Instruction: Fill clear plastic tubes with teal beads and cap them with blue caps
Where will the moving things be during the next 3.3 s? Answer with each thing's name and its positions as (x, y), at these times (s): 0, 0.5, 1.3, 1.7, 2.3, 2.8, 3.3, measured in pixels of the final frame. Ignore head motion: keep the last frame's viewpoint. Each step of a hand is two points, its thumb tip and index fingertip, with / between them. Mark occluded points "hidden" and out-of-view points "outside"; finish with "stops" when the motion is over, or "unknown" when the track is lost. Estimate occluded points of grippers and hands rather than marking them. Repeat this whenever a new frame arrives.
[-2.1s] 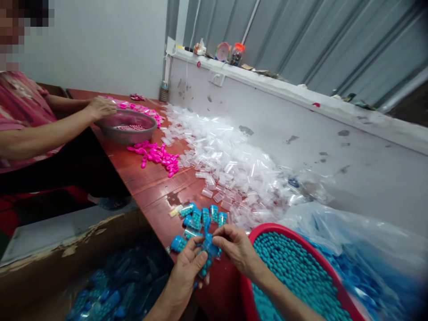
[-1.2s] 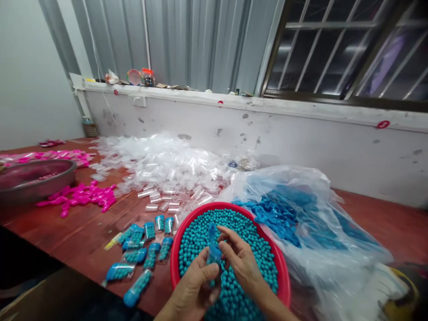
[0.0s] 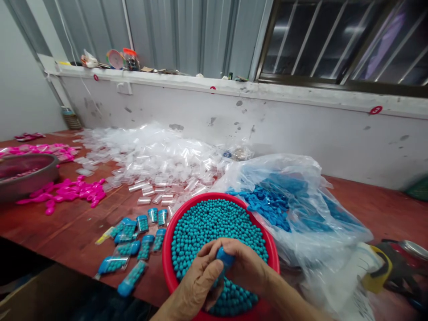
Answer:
bead-filled tube with blue cap: (222, 266) (214, 261) (126, 232) hidden hidden hidden hidden
bunch of capped bead-filled tubes: (130, 249) (130, 249) (137, 248) (138, 250) (112, 276) outside outside
pair of capped bead-filled tubes: (158, 216) (158, 216) (158, 216) (158, 216) (158, 216) (156, 220) (138, 237)
left hand: (223, 259)/(225, 280) (212, 247)/(225, 257) (128, 228)/(132, 221) (140, 227)/(140, 215) (113, 267)/(121, 248) (62, 281)/(71, 270) (120, 245)/(120, 229)
right hand: (225, 250)/(212, 257) (230, 229)/(204, 234) (149, 245)/(139, 235) (157, 239)/(148, 220) (129, 266)/(124, 263) (137, 235)/(135, 231) (135, 247)/(134, 234)

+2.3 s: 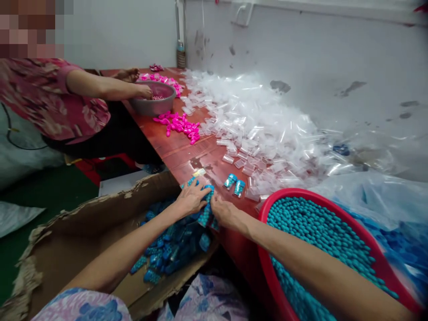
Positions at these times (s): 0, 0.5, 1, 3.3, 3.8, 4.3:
bunch of capped bead-filled tubes: (204, 207) (165, 243) (165, 243) hidden hidden hidden
pair of capped bead-filled tubes: (235, 185) (236, 181) (218, 186) hidden hidden hidden
handful of empty clear tubes: hidden hidden hidden hidden (292, 173) (298, 189)
left hand: (207, 201)/(213, 190) (181, 191)/(184, 186) (212, 187)/(213, 173) unknown
right hand: (217, 209)/(211, 202) (225, 187)/(223, 182) (221, 195)/(220, 184) unknown

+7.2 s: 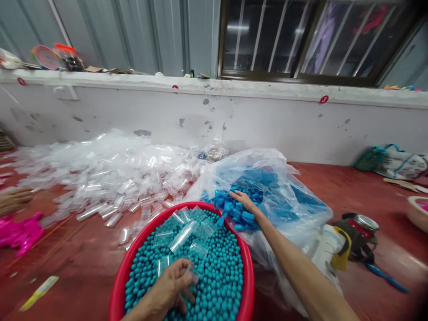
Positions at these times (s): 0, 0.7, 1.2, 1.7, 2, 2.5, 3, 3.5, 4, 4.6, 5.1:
handful of blue caps: (231, 206) (206, 233) (205, 227) stops
clear plastic tube: (189, 277) (172, 291) (188, 287) (187, 280) (184, 284) (184, 281) (183, 279) (181, 283) (177, 285) (172, 291) (172, 288)
blue plastic cap: hidden hidden hidden (202, 275) (204, 256) (206, 257) (194, 257) (186, 269) (183, 271) (175, 276) (174, 273)
left hand: (196, 272)/(191, 270) (184, 278)/(183, 270) (192, 285)/(193, 284) (206, 273)/(201, 273) (197, 269)/(197, 266) (211, 265)/(205, 265) (195, 264)/(196, 261) (190, 267)/(193, 253) (184, 270)/(188, 257) (187, 275)/(189, 264) (185, 273)/(186, 258)
right hand: (228, 193)/(227, 198) (203, 218)/(195, 218) (231, 274)/(213, 270) (215, 268)/(213, 272) (216, 260)/(207, 249) (216, 263)/(213, 266) (204, 260)/(193, 257) (195, 272)/(192, 287) (196, 255)/(193, 243) (181, 312)/(179, 251) (177, 313)/(178, 252)

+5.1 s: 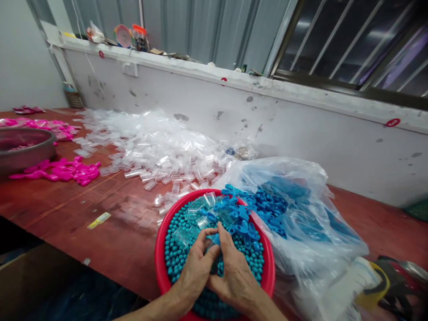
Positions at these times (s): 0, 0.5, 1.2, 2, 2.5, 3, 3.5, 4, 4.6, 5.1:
clear plastic tube: (213, 251) (215, 258) (204, 254) (149, 245) (122, 240) stops
blue plastic cap: (215, 240) (218, 242) (206, 241) (156, 233) (129, 229) stops
clear plastic tube: hidden hidden hidden hidden hidden (216, 248) (214, 249) (208, 262) (210, 270) (208, 262)
blue plastic cap: hidden hidden hidden hidden hidden hidden hidden hidden (207, 221) (218, 222)
left hand: (221, 244)/(220, 233) (221, 248)/(220, 235) (209, 243)/(207, 234) (147, 223)/(149, 211) (204, 262)/(208, 253) (223, 261)/(229, 247) (226, 246)/(224, 242) (217, 258)/(216, 246) (217, 265)/(216, 253) (217, 254)/(212, 252)
right hand: (209, 272)/(217, 225) (212, 271)/(220, 232) (201, 284)/(215, 224) (199, 237)/(194, 231) (223, 257)/(222, 256) (225, 253)/(218, 242) (230, 241)/(225, 239) (217, 219)/(206, 215) (210, 224)/(207, 221) (217, 231)/(214, 226)

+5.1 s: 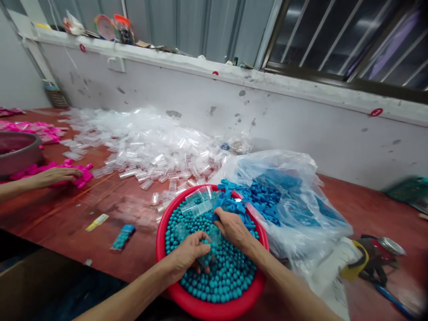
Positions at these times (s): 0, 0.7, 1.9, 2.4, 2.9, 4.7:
clear plastic tube: (207, 252) (207, 247) hidden (207, 245) (209, 252) (137, 228)
blue plastic cap: (215, 216) (213, 234) (214, 242) (214, 235) (210, 238) (139, 220)
left hand: (215, 245)/(211, 243) (214, 241)/(213, 229) unknown
right hand: (215, 224)/(212, 220) (220, 235)/(214, 231) (220, 244)/(223, 254) (221, 232)/(216, 227) (200, 269)/(207, 238) (229, 220)/(227, 220)

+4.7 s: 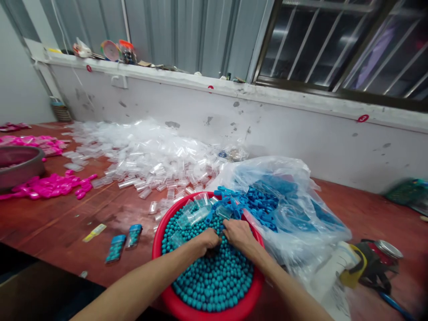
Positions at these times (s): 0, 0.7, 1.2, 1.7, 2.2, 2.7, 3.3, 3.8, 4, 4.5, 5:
clear plastic tube: (214, 247) (211, 246) (212, 238) (211, 242) (211, 247) (211, 250) (208, 250) (207, 247) (208, 250) (178, 241) (145, 230)
blue plastic cap: hidden hidden (230, 223) (217, 227) (214, 234) (215, 238) (211, 238) (209, 237) (208, 239) (176, 231) (146, 224)
left hand: (225, 238)/(223, 242) (220, 238)/(217, 236) (221, 233)/(219, 234) (219, 236)/(217, 233) (217, 239)/(215, 226) (216, 244)/(215, 229) (215, 242)/(213, 234) (213, 243)/(212, 226) (215, 245)/(215, 233) (177, 235)/(181, 223) (163, 228)/(168, 220)
right hand: (226, 228)/(224, 228) (233, 232)/(229, 234) (235, 223)/(229, 215) (222, 230)/(216, 223) (221, 236)/(209, 235) (221, 239)/(212, 243) (220, 244)/(213, 240) (200, 277)/(207, 228) (201, 268)/(209, 229) (208, 261)/(209, 231) (178, 248)/(174, 240)

